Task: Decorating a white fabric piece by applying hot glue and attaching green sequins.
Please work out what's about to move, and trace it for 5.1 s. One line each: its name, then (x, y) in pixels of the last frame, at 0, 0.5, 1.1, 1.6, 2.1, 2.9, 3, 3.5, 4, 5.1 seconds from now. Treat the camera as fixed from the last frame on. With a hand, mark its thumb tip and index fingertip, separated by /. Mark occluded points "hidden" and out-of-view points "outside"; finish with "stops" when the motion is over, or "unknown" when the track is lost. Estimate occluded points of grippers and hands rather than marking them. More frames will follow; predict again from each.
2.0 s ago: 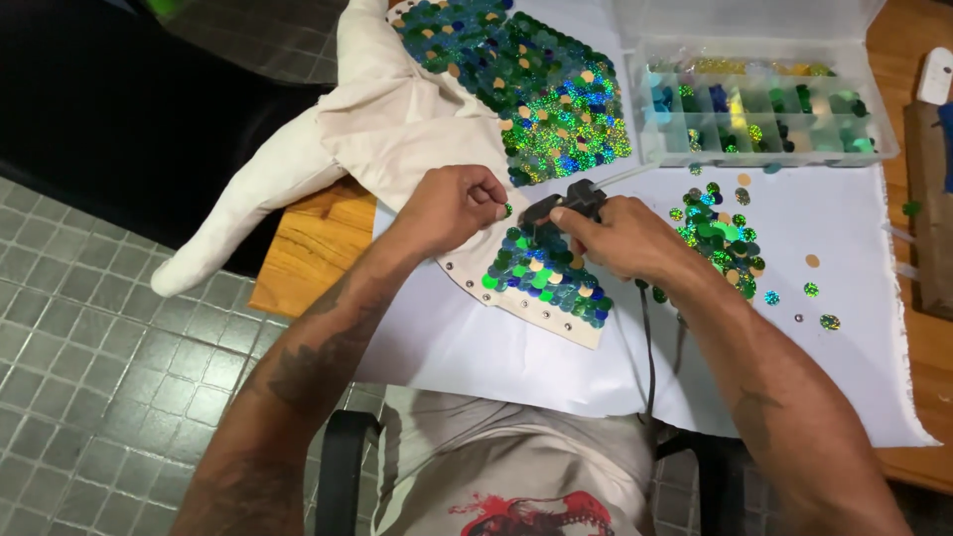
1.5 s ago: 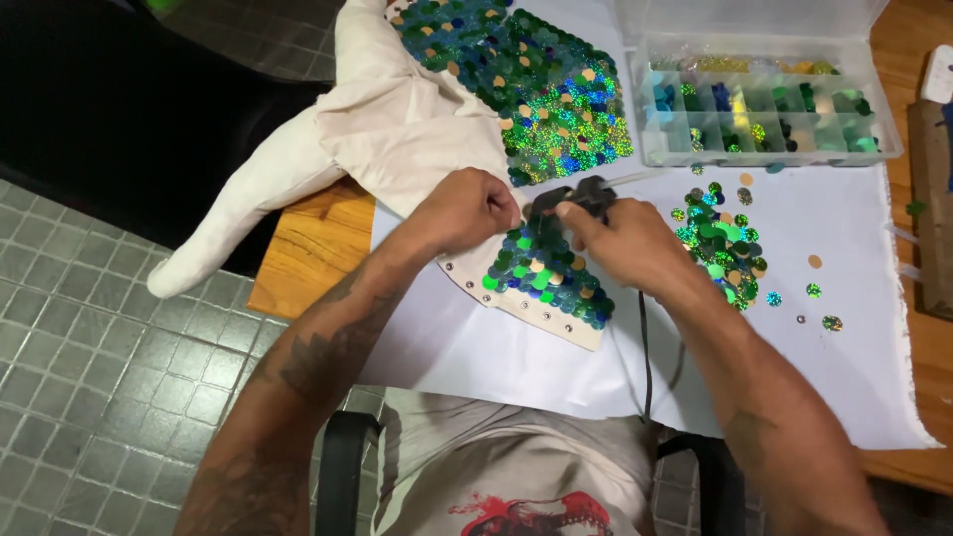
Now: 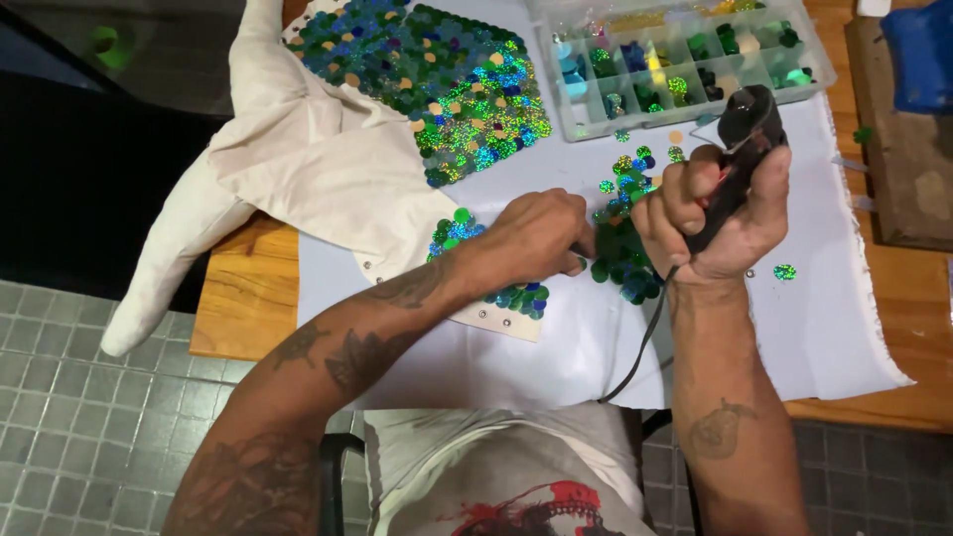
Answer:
black hot glue gun: (743, 146) (755, 140) (754, 136) (676, 147) (506, 191) (474, 202) (481, 197) (525, 181) (524, 182) (481, 200)
green sequin: hidden hidden hidden (543, 207) (431, 199) (437, 210) (442, 213) (461, 218) (461, 218) hidden
left hand: (575, 269)/(595, 255) (576, 240)/(589, 253) (608, 245)/(616, 245) (533, 206)/(540, 191) (432, 204)/(434, 195) (435, 213)/(438, 207) (437, 215)/(443, 210) (445, 219)/(446, 209) (444, 215)/(443, 206) (446, 204)/(449, 197)
right hand: (781, 157)/(698, 189) (794, 155)/(708, 184) (791, 151)/(706, 176) (701, 146)/(636, 176) (501, 198)/(515, 234) (463, 210)/(513, 245) (470, 198)/(513, 239) (525, 180)/(526, 224) (525, 181)/(524, 227) (473, 210)/(520, 249)

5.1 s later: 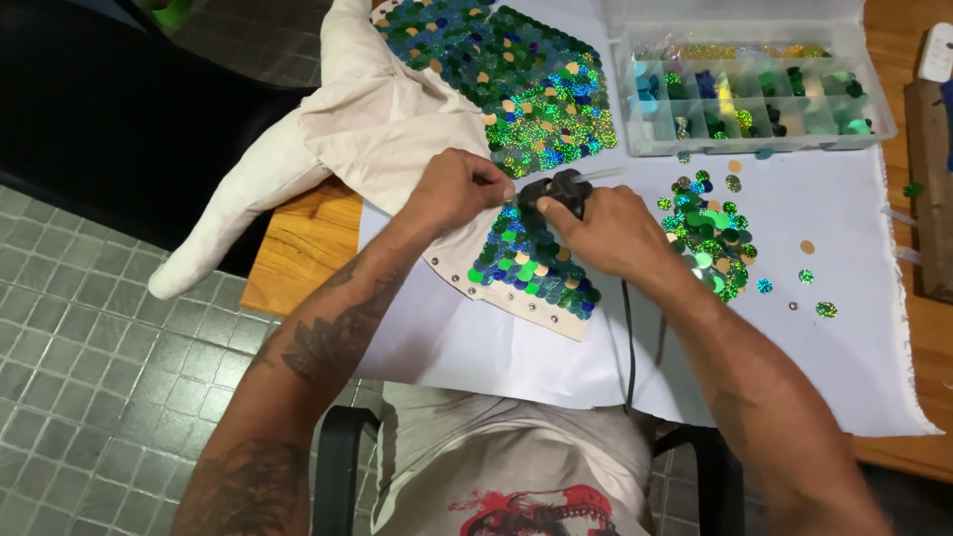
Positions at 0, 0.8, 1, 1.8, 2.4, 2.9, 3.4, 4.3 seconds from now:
black hot glue gun: (555, 192) (605, 182) (606, 182) (605, 181) (605, 180) (609, 181) (584, 290) (585, 319)
left hand: (511, 194)/(513, 188) (516, 199)/(506, 179) (515, 199)/(510, 190) (488, 205)/(513, 209) (458, 200)/(499, 184) (459, 255)/(494, 193) (426, 231)/(425, 198) (403, 275)/(401, 283)
right hand: (547, 200)/(584, 245) (605, 186)/(591, 226) (604, 185)/(589, 226) (607, 185)/(589, 222) (610, 186)/(589, 219) (610, 185)/(588, 212) (572, 307)/(559, 271) (576, 338)/(574, 292)

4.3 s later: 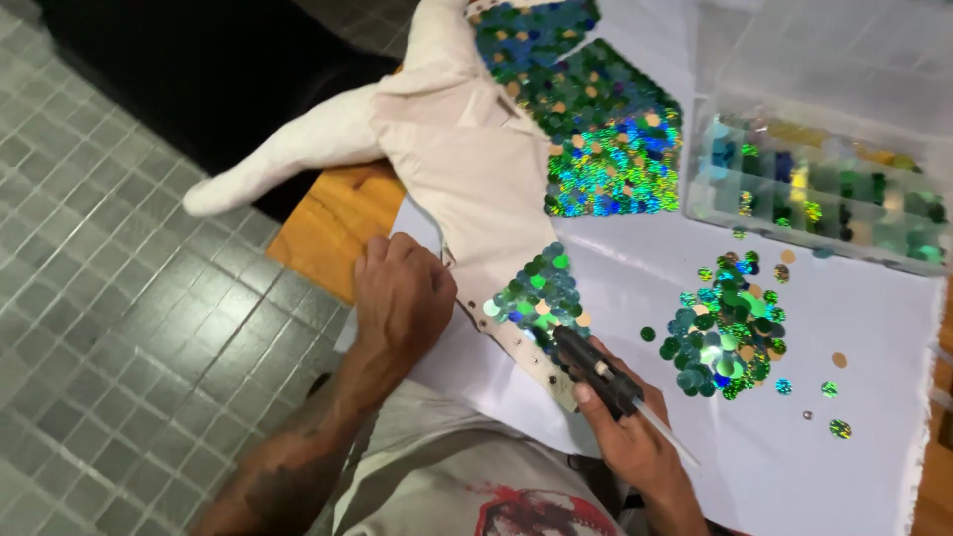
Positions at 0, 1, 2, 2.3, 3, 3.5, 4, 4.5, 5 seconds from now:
black hot glue gun: (596, 371) (781, 417) (818, 440) (824, 436) (551, 298) (534, 292) (561, 290) (579, 298) (574, 297)
left hand: (431, 273)/(426, 281) (652, 335)/(645, 324) (699, 382)/(717, 372) (715, 366)/(716, 365) (474, 291)/(479, 281) (473, 294)/(476, 288) (482, 296)/(481, 298) (479, 292)/(480, 303) (493, 288)/(489, 285)
right hand: (582, 387)/(592, 339) (748, 417)/(732, 392) (805, 439)/(777, 413) (803, 435)/(772, 412) (551, 301)/(556, 347) (522, 296)/(546, 348) (559, 297)/(567, 347) (582, 301)/(577, 350) (579, 300)/(577, 347)

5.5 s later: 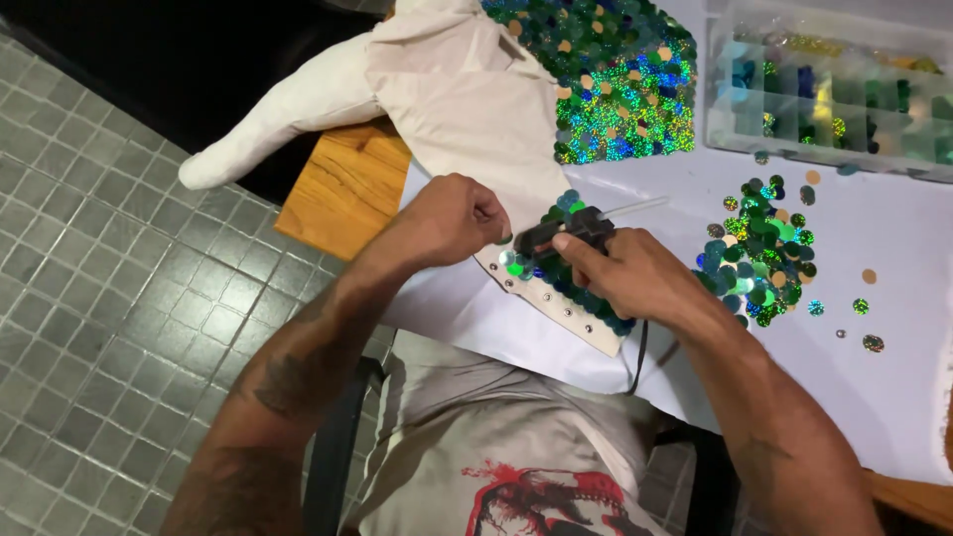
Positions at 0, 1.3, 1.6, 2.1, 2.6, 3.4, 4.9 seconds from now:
black hot glue gun: (566, 235) (580, 225) (575, 226) (614, 216) (619, 223) (583, 211) (617, 214)
green sequin: hidden (509, 221) (511, 225) (526, 236) hidden hidden hidden
green sequin: hidden hidden hidden hidden hidden (522, 206) (526, 228)
left hand: (501, 233)/(504, 231) (503, 220)/(512, 210) (506, 223)/(513, 212) (524, 233)/(531, 227) (516, 233)/(520, 233) (512, 200)/(520, 197) (524, 215)/(531, 220)
right hand: (557, 240)/(581, 290) (572, 229)/(587, 284) (567, 232)/(584, 285) (603, 220)/(603, 279) (605, 227)/(605, 283) (571, 219)/(588, 278) (611, 217)/(607, 267)

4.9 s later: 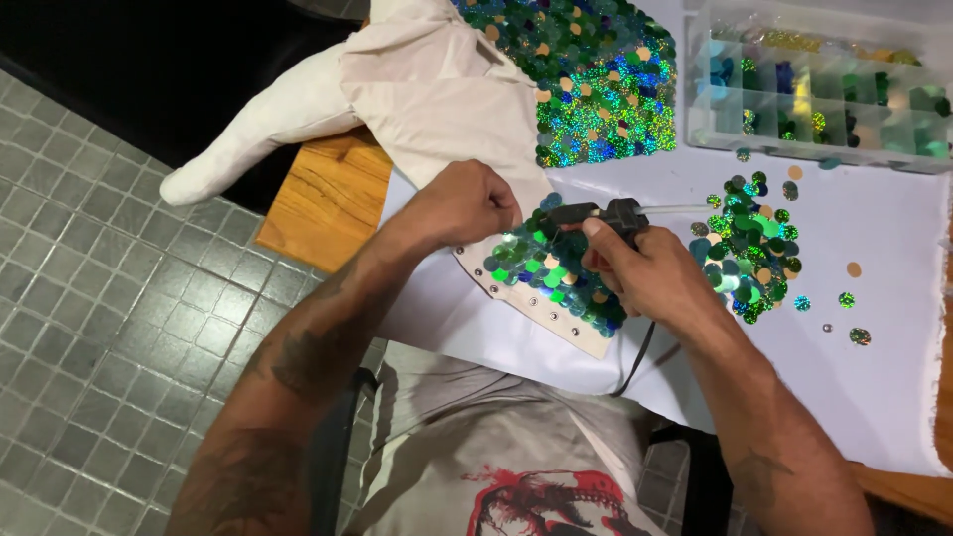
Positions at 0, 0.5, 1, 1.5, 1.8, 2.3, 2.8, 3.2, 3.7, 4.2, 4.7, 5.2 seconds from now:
black hot glue gun: (599, 219) (602, 226) (574, 208) (570, 206) (571, 207) (617, 217) (609, 217) (584, 199) (581, 195) (608, 196) (630, 197) (917, 338)
blue-green sequin: hidden hidden (500, 216) (505, 211) (512, 209) (525, 215) hidden hidden hidden hidden hidden hidden
left hand: (508, 223)/(515, 227) (512, 230)/(515, 213) (495, 220)/(503, 209) (499, 208)/(511, 199) (504, 206)/(514, 192) (519, 206)/(527, 195) (517, 213)/(525, 204) (514, 197)/(518, 193) (517, 188)/(523, 180) (527, 201)/(534, 199) (526, 202)/(529, 185) (639, 220)/(654, 213)
right hand: (593, 223)/(591, 272) (586, 228)/(595, 288) (562, 211)/(577, 268) (557, 211)/(576, 265) (559, 207)/(577, 263) (609, 218)/(598, 266) (600, 216)/(592, 266) (571, 198)/(580, 255) (567, 197)/(582, 253) (604, 194)/(599, 246) (633, 200)/(607, 240) outside/(871, 351)

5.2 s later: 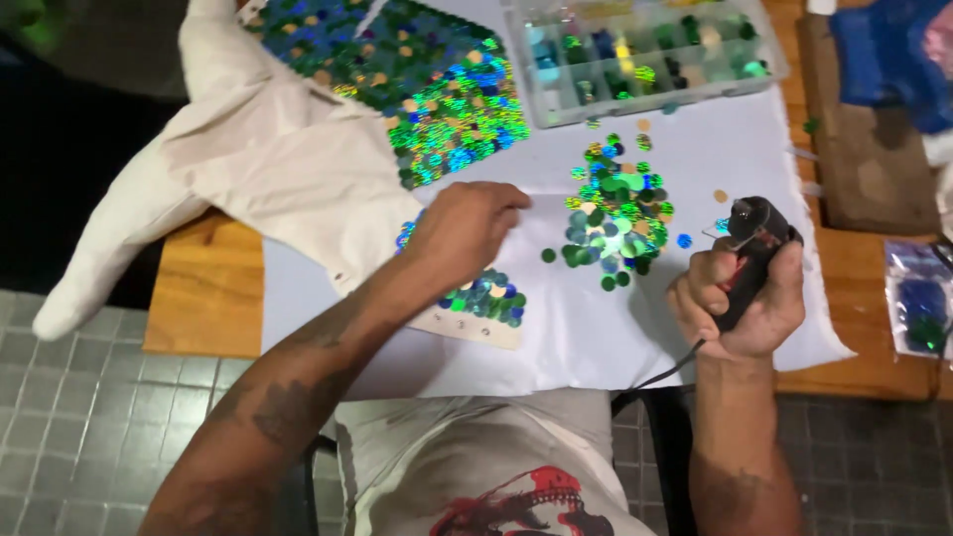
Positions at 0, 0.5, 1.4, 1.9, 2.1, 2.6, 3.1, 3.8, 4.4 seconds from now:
black hot glue gun: (752, 253) (770, 293) (678, 249) (447, 181) (474, 169) (598, 141) (564, 172) (440, 193) (428, 197)
green sequin: hidden hidden (463, 170) (335, 214) (346, 210) (395, 221) (438, 230) hidden hidden
left hand: (511, 214)/(526, 203) (623, 236)/(645, 214) (466, 182)/(471, 166) (326, 205)/(344, 210) (341, 203)/(347, 209) (396, 172)/(394, 200) (433, 232)/(438, 219) (384, 215)/(389, 209) (391, 214)/(396, 207)
right hand: (795, 252)/(719, 277) (811, 290)/(739, 314) (694, 252)/(652, 288) (440, 180)/(459, 231) (481, 166)/(474, 215) (619, 137)/(582, 199) (579, 171)/(554, 222) (436, 195)/(464, 238) (417, 206)/(459, 244)

